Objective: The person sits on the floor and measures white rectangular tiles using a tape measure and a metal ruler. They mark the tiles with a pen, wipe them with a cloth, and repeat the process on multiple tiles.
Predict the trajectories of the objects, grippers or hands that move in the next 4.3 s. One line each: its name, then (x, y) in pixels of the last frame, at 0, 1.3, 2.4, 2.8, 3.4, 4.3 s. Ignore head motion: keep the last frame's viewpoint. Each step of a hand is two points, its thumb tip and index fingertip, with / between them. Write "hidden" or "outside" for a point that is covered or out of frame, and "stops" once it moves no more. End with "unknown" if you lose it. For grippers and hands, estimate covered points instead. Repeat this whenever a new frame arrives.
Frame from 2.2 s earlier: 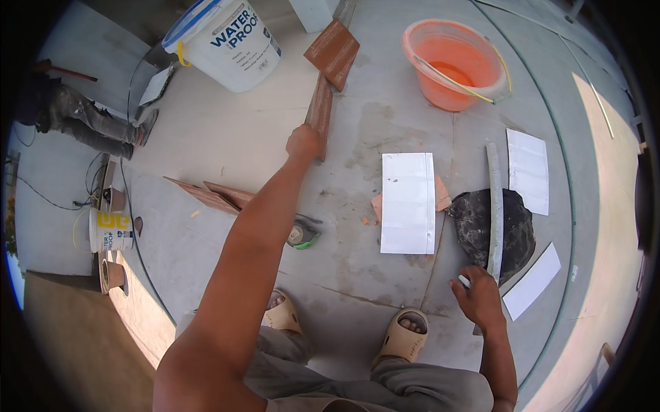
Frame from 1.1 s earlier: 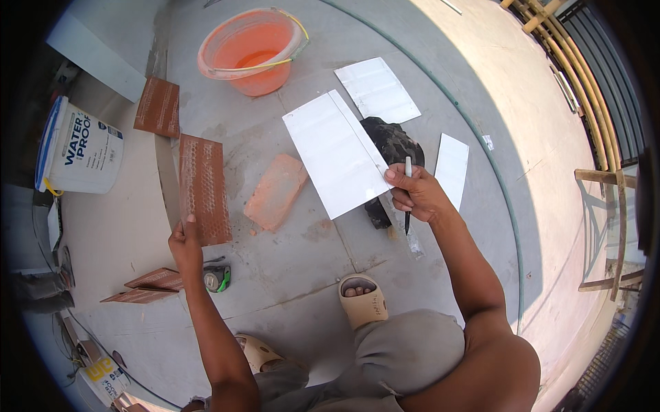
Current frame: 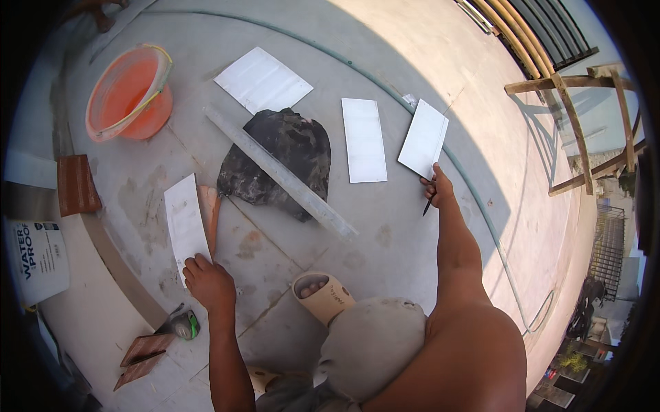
white tile with brown back: (187, 227) (201, 229) (196, 225) (203, 228) (200, 229) (202, 200)
white tile with drawn line: (423, 139) (411, 153) stops
black pen with white cap: (429, 200) (306, 171) (282, 239) (280, 234) (275, 230) hidden
left hand: (213, 268)/(201, 260) (210, 263)/(216, 271) (208, 259)/(216, 257) (215, 265)/(221, 264) (215, 267)/(215, 268) (253, 222)/(231, 220)
right hand: (437, 164)/(432, 177) (294, 179)/(295, 165) (251, 242)/(255, 225) (257, 237)/(254, 220) (254, 233)/(251, 221) (240, 224)/(231, 227)

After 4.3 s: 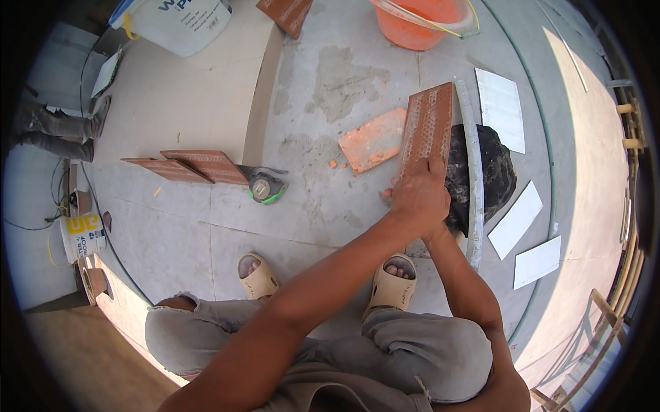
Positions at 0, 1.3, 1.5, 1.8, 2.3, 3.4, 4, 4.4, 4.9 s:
white tile with brown back: (426, 136) (386, 137) stops
black pen with white cap: hidden (398, 232) (394, 231) (374, 234) (428, 220) (438, 167) (399, 179) stops
green tape measure: (266, 188) (280, 188) (300, 222) (329, 245) (297, 192) stops
left hand: (441, 191)/(427, 172) (280, 204)/(276, 178) (311, 231)/(305, 215) (341, 262)/(336, 246) (331, 190)/(313, 185) stops
right hand: (420, 178)/(407, 172) (387, 235)/(390, 234) (379, 236)/(377, 232) (352, 238)/(350, 237) (417, 200)/(419, 201) (441, 154)/(428, 166) (382, 181)/(380, 182) (378, 183)/(376, 184) (377, 183)/(375, 184)

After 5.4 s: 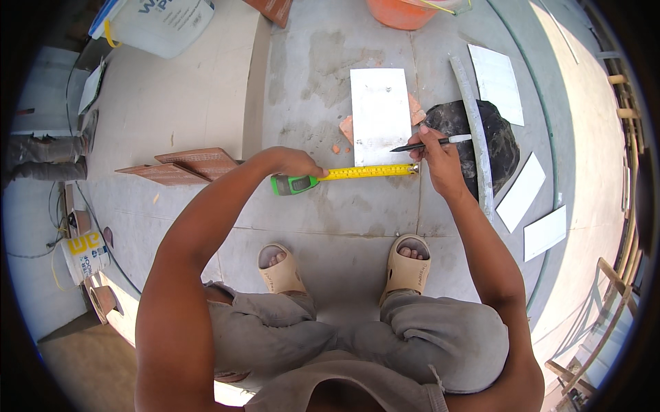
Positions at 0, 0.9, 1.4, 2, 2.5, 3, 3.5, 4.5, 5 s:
black pen with white cap: (431, 143) (448, 93) (415, 52) (383, 64) (382, 65) (399, 60) (511, 129) (466, 240) (528, 120)
green tape measure: (294, 183) (290, 98) (292, 98) (293, 99) (293, 99) (294, 100) (273, 140) (276, 150) (276, 150)
dark camouflage cloth: (476, 146) (476, 146) (476, 146) (476, 146) (476, 146) (476, 146) (476, 146) (476, 146) (491, 124)
left hand: (326, 177)/(311, 173) (320, 83)/(300, 91) (322, 82)/(302, 90) (323, 84)/(303, 91) (321, 84)/(302, 92) (325, 85)/(304, 91) (303, 126)/(280, 124) (329, 135)/(318, 134) (353, 178)/(353, 175)
right hand: (422, 127)/(411, 143) (436, 78)/(426, 88) (398, 46)/(394, 48) (366, 67)/(367, 70) (366, 68)/(366, 69) (380, 55)/(381, 62) (495, 130)/(503, 139) (463, 235)/(473, 232) (511, 115)/(510, 115)

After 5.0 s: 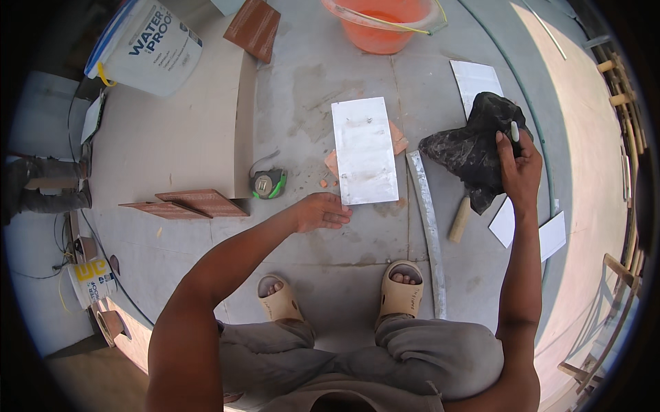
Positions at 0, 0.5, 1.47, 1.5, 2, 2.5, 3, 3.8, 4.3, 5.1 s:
white tile with brown back: (365, 150) (353, 192) (367, 165) (366, 165) (359, 153) (355, 161) (354, 197) (353, 197) (361, 153) (377, 158)
black pen with white cap: (516, 139) (340, 177) (332, 131) (333, 139) (363, 87) (381, 99) (336, 173) (323, 182) (420, 89) (458, 170)
dark camouflage cloth: (477, 147) (381, 126) (376, 93) (371, 93) (369, 84) (356, 97) (365, 122) (365, 120) (428, 71) (435, 77)
left hand: (346, 209)/(346, 205) (381, 204)/(385, 203) (383, 204)/(390, 207) (383, 204)/(390, 206) (375, 201)/(381, 201) (370, 206)/(376, 207) (368, 207)/(375, 209) (368, 207)/(375, 208) (385, 198)/(390, 199) (369, 254)/(351, 253)
right hand: (497, 137)/(497, 135) (359, 176)/(358, 166) (345, 122)/(348, 120) (348, 130)/(350, 128) (366, 98)/(372, 96) (384, 105)/(390, 102) (346, 176)/(341, 162) (340, 168)/(338, 166) (433, 89)/(434, 89) (452, 178)/(457, 179)

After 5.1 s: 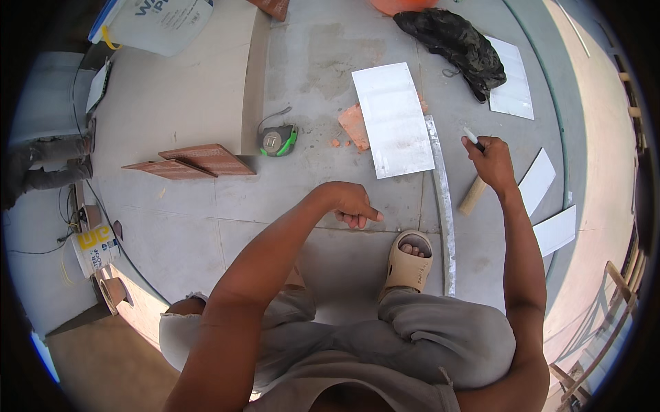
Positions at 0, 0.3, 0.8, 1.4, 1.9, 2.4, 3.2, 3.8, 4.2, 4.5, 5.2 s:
black pen with white cap: (475, 141) (458, 146) (402, 123) (437, 72) (457, 77) (406, 47) (387, 58) (385, 58) (390, 55) (454, 83) (447, 238)
green tape measure: (277, 141) (287, 135) (332, 149) (289, 106) (292, 101) (293, 103) (292, 104) (292, 105) (292, 105) (294, 109) (287, 172)
left hand: (378, 221)/(359, 219) (290, 159)/(281, 126) (341, 162)/(343, 140) (321, 91)/(309, 101) (317, 87)/(305, 95) (319, 90)/(305, 100) (319, 91)/(305, 100) (318, 91)/(305, 100) (318, 91)/(305, 99) (321, 94)/(309, 103) (309, 165)/(292, 148)
right hand: (469, 149)/(474, 150) (457, 153)/(458, 143) (394, 136)/(391, 136) (415, 66)/(419, 75) (455, 59)/(443, 72) (386, 44)/(387, 49) (371, 64)/(371, 68) (370, 64)/(371, 68) (373, 58)/(374, 61) (431, 73)/(429, 87) (441, 247)/(456, 239)

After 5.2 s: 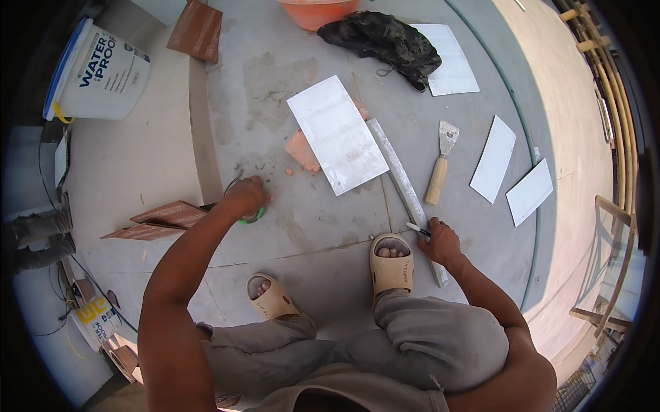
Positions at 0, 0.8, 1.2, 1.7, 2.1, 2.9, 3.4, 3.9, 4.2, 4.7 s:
black pen with white cap: (423, 231) (338, 205) (356, 222) (361, 217) (362, 215) (362, 215) (365, 216) stops
green tape measure: (253, 211) (236, 201) stops
long metal ruler: (409, 201) (328, 180) (319, 177) (321, 174) stops
left hand: (271, 199)/(252, 186) (312, 149)/(302, 149) (305, 152)/(296, 150) (312, 147)/(299, 149) stops
right hand: (420, 241)/(433, 230) (333, 213)/(352, 195) (350, 236)/(355, 231) (355, 232)/(360, 229) stops

